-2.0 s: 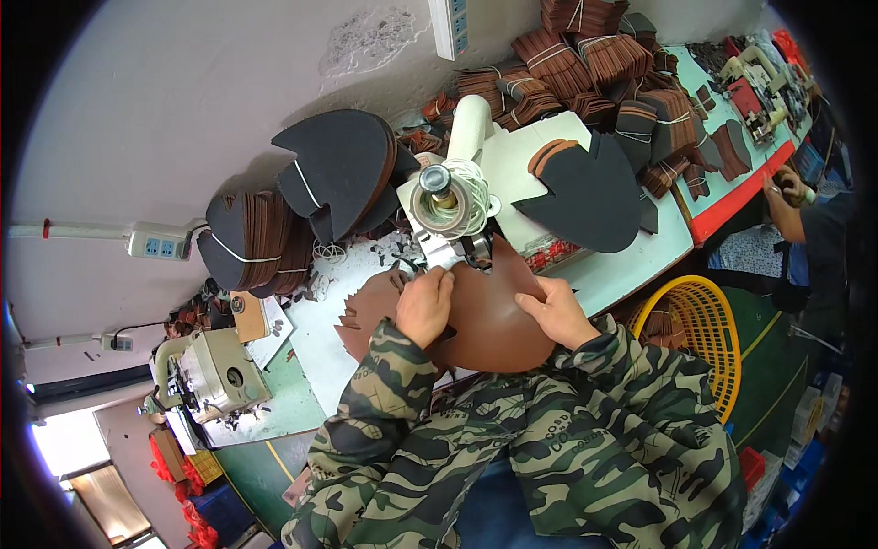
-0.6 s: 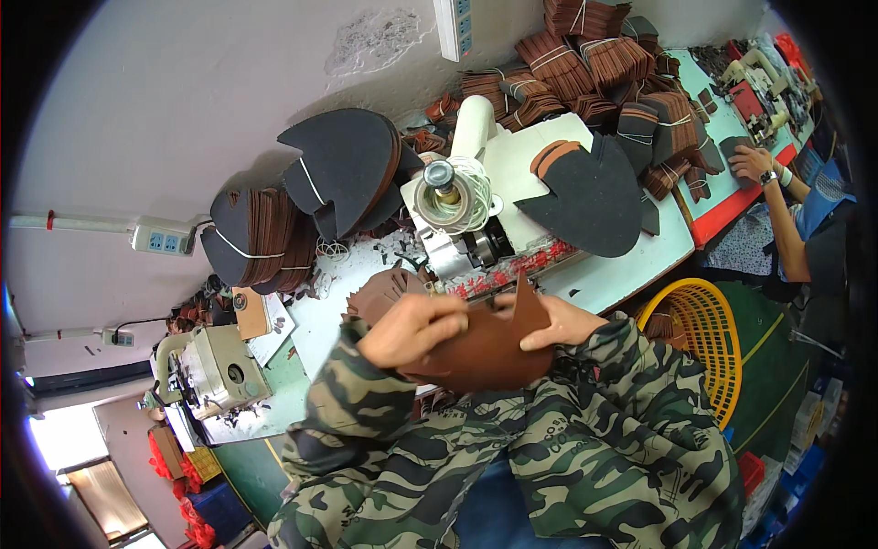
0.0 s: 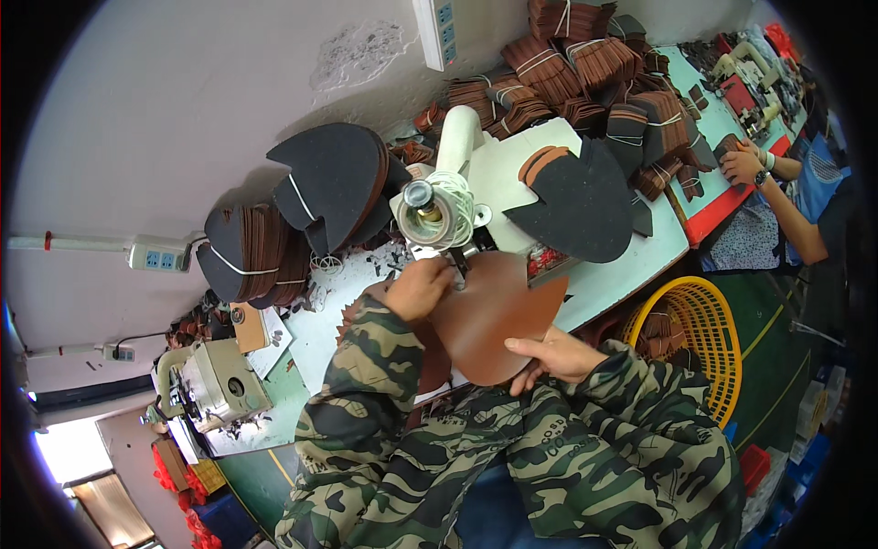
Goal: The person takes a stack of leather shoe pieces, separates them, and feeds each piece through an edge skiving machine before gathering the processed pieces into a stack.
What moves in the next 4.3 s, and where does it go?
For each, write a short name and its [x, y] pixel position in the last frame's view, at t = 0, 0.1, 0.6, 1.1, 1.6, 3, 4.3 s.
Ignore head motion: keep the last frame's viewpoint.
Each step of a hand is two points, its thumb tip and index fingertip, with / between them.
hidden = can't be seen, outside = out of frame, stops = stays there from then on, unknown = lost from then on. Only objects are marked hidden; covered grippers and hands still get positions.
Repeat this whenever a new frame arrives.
brown and black leather shoe piece: [491, 318] [536, 271] [582, 206] [582, 206] [582, 206] hidden hidden
brown and black leather shoe piece: [431, 360] [431, 360] [407, 345] [392, 347] [484, 329] [583, 208] hidden
brown and black leather shoe piece: hidden hidden hidden hidden [371, 309] [483, 327] [580, 209]
brown and black leather shoe piece: hidden hidden hidden hidden hidden [370, 310] [486, 327]
left hand: [443, 271]/[441, 277] [400, 278]/[391, 281] [374, 322]/[371, 318] [391, 328]/[394, 321] [446, 285]/[442, 288] [444, 274]/[438, 282] [442, 294]/[438, 295]
right hand: [517, 335]/[509, 333] [578, 285]/[563, 274] [521, 319]/[517, 288] [508, 343]/[500, 317] [512, 302]/[510, 298] [508, 300]/[504, 295] [511, 306]/[506, 304]

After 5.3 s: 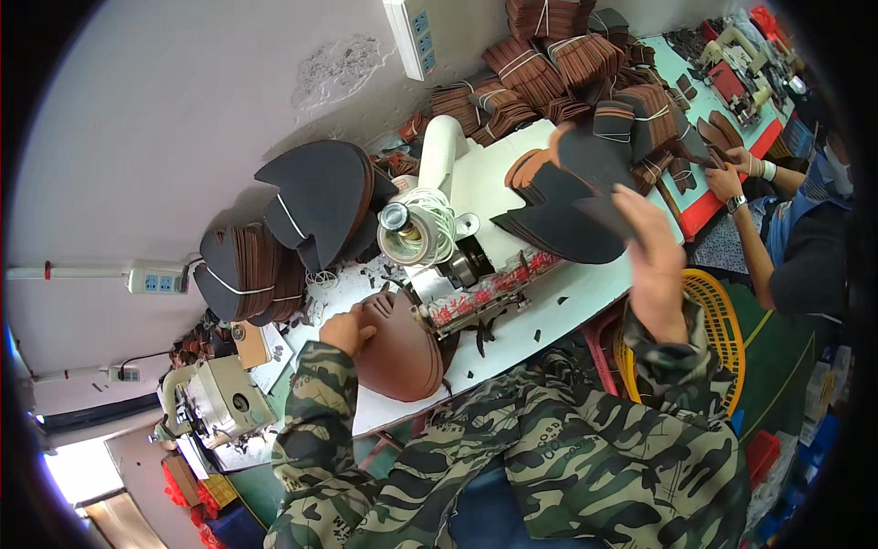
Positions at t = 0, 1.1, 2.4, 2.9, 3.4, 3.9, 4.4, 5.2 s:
brown and black leather shoe piece: [595, 167] [575, 205] hidden hidden hidden hidden hidden hidden
brown and black leather shoe piece: [397, 349] [484, 329] [577, 204] hidden hidden hidden hidden hidden
brown and black leather shoe piece: hidden [420, 367] [482, 334] [584, 192] [575, 205] [575, 205] hidden hidden
brown and black leather shoe piece: hidden hidden [366, 319] [400, 349] [476, 365] [482, 328] [580, 199] [576, 204]
brown and black leather shoe piece: hidden hidden hidden hidden [362, 324] [362, 324] [397, 350] [398, 351]
left hand: [372, 317]/[361, 307] [440, 282]/[438, 290] [443, 279]/[440, 287] [372, 332]/[360, 321] [434, 350]/[441, 343] [448, 276]/[444, 285] [368, 338]/[362, 318] [377, 340]/[371, 328]
right hand: [604, 246]/[595, 213] [510, 342]/[500, 344] [501, 321]/[494, 319] [606, 251]/[601, 217] [510, 351]/[495, 321] [505, 333]/[499, 331] [581, 264]/[580, 226] [514, 329]/[514, 321]

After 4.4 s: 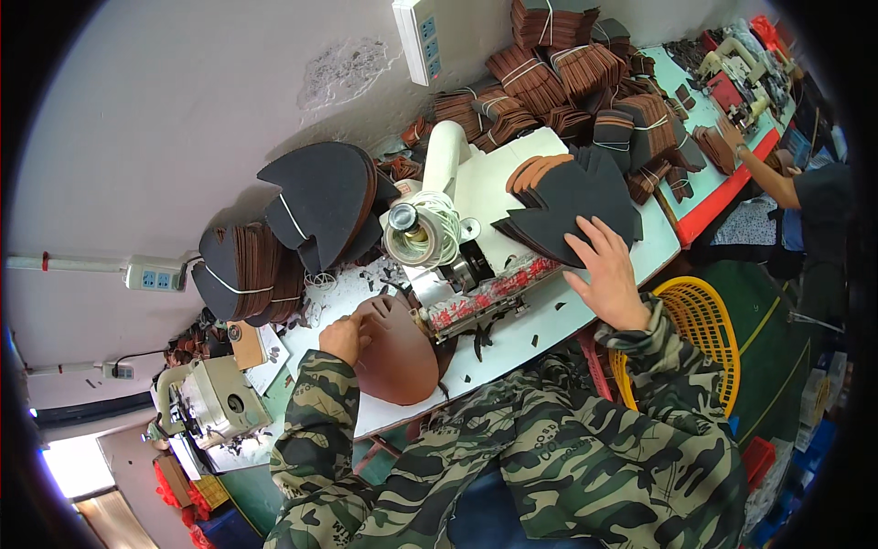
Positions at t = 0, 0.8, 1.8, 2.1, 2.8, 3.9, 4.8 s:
brown and black leather shoe piece: [395, 353] [396, 353] [474, 338] [481, 334] [580, 208] [578, 211] hidden
brown and black leather shoe piece: hidden hidden [360, 323] [360, 323] [391, 352] [491, 326] [580, 215]
brown and black leather shoe piece: hidden hidden hidden hidden hidden [424, 366] [481, 346]
left hand: [365, 341]/[360, 321] [375, 343]/[368, 330] [434, 295]/[431, 300] [444, 284]/[442, 293] [366, 335]/[350, 313] [427, 283]/[429, 291] [441, 341]/[445, 338]
right hand: [578, 269]/[578, 232] [512, 333]/[512, 325] [501, 316]/[495, 313] [505, 339]/[497, 338] [570, 271]/[574, 234] [515, 341]/[505, 337] [512, 351]/[499, 326]

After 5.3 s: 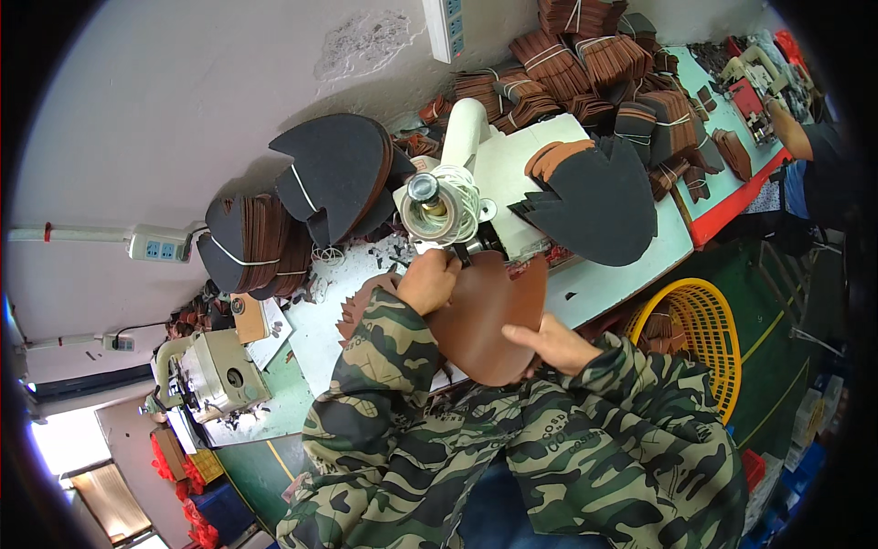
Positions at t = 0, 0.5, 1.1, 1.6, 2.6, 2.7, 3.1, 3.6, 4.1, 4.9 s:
brown and black leather shoe piece: [490, 318] [597, 205] [595, 199] [595, 199] hidden hidden hidden hidden hidden hidden
brown and black leather shoe piece: [365, 301] [399, 334] [395, 337] [489, 323] [610, 198] [610, 198] [610, 198] [610, 198] hidden hidden
brown and black leather shoe piece: hidden hidden hidden [375, 316] [399, 335] [412, 343] [489, 322] [531, 274] [605, 201] [605, 201]
brown and black leather shoe piece: hidden hidden hidden hidden hidden hidden [373, 306] [373, 306] [410, 337] [493, 314]
left hand: [455, 261]/[451, 271] [373, 312]/[363, 291] [380, 311]/[377, 297] [451, 283]/[449, 285] [372, 319]/[363, 301] [396, 337]/[394, 325] [451, 281]/[448, 282] [412, 266]/[411, 267] [390, 328]/[388, 318] [446, 273]/[443, 279]
right hand: [510, 330]/[502, 330] [602, 266]/[602, 223] [555, 300]/[553, 263] [518, 306]/[512, 303] [559, 289]/[560, 252] [537, 323]/[530, 283] [514, 310]/[507, 307] [571, 289]/[558, 282] [579, 288]/[577, 242] [515, 293]/[509, 290]

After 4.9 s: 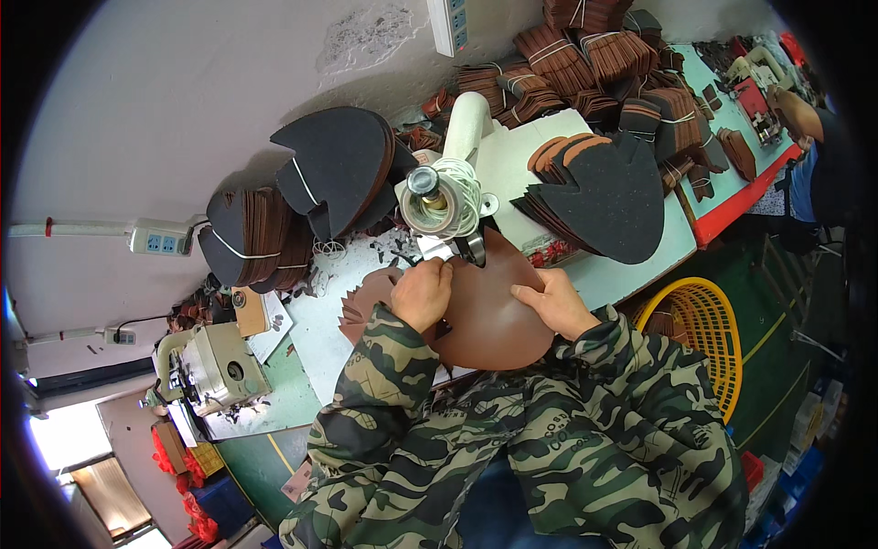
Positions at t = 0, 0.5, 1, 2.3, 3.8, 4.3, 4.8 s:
brown and black leather shoe piece: [494, 310] [638, 218] [612, 191] [605, 195] hidden hidden hidden
brown and black leather shoe piece: [373, 298] [373, 298] [399, 328] [494, 313] [611, 193] hidden hidden
brown and black leather shoe piece: hidden hidden hidden [368, 291] [492, 314] [621, 190] [612, 199]
brown and black leather shoe piece: hidden hidden hidden hidden [368, 292] [403, 329] [493, 333]
left hand: [447, 268]/[444, 274] [386, 284]/[380, 271] [376, 306]/[368, 287] [461, 257]/[458, 268] [460, 257]/[454, 269] [380, 306]/[373, 293] [454, 300]/[459, 302]
right hand: [517, 289]/[511, 286] [656, 255]/[643, 234] [599, 255]/[604, 218] [517, 327]/[507, 322] [519, 315]/[508, 316] [612, 237]/[612, 203] [524, 334]/[512, 319]

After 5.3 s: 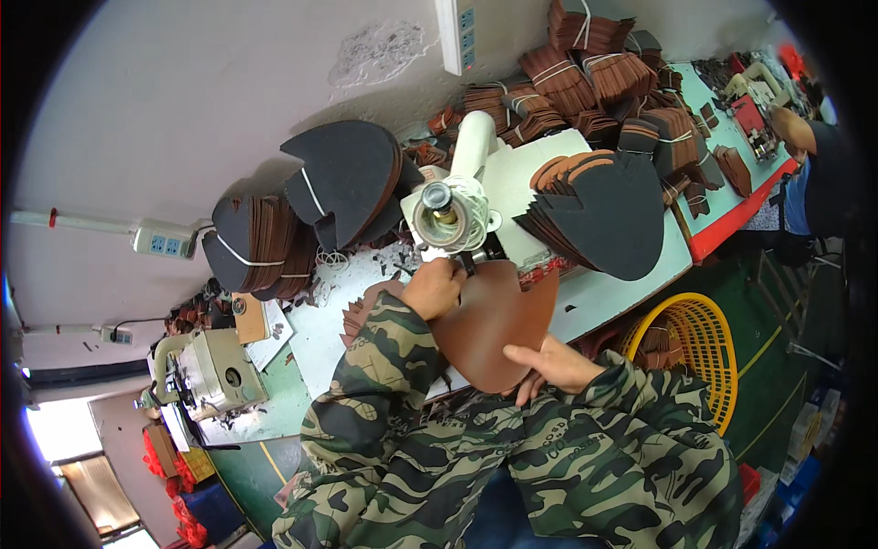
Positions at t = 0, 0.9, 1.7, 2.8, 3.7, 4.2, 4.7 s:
brown and black leather shoe piece: [494, 325] [596, 212] stops
stack of brown leather shoe pieces: [365, 309] [365, 309] [365, 309] [365, 309] [389, 369] [403, 343] [402, 346]
left hand: [461, 274]/[456, 287] [394, 254]/[403, 258] [400, 245]/[411, 259] [404, 266]/[398, 257] [371, 369]/[359, 370] [369, 348]/[353, 347] [370, 348]/[350, 349]
right hand: [511, 349]/[501, 352] [595, 271]/[639, 224] [524, 306]/[533, 302] [521, 315]/[525, 317] [449, 371]/[454, 349] [484, 389]/[475, 372] [536, 340]/[534, 317]

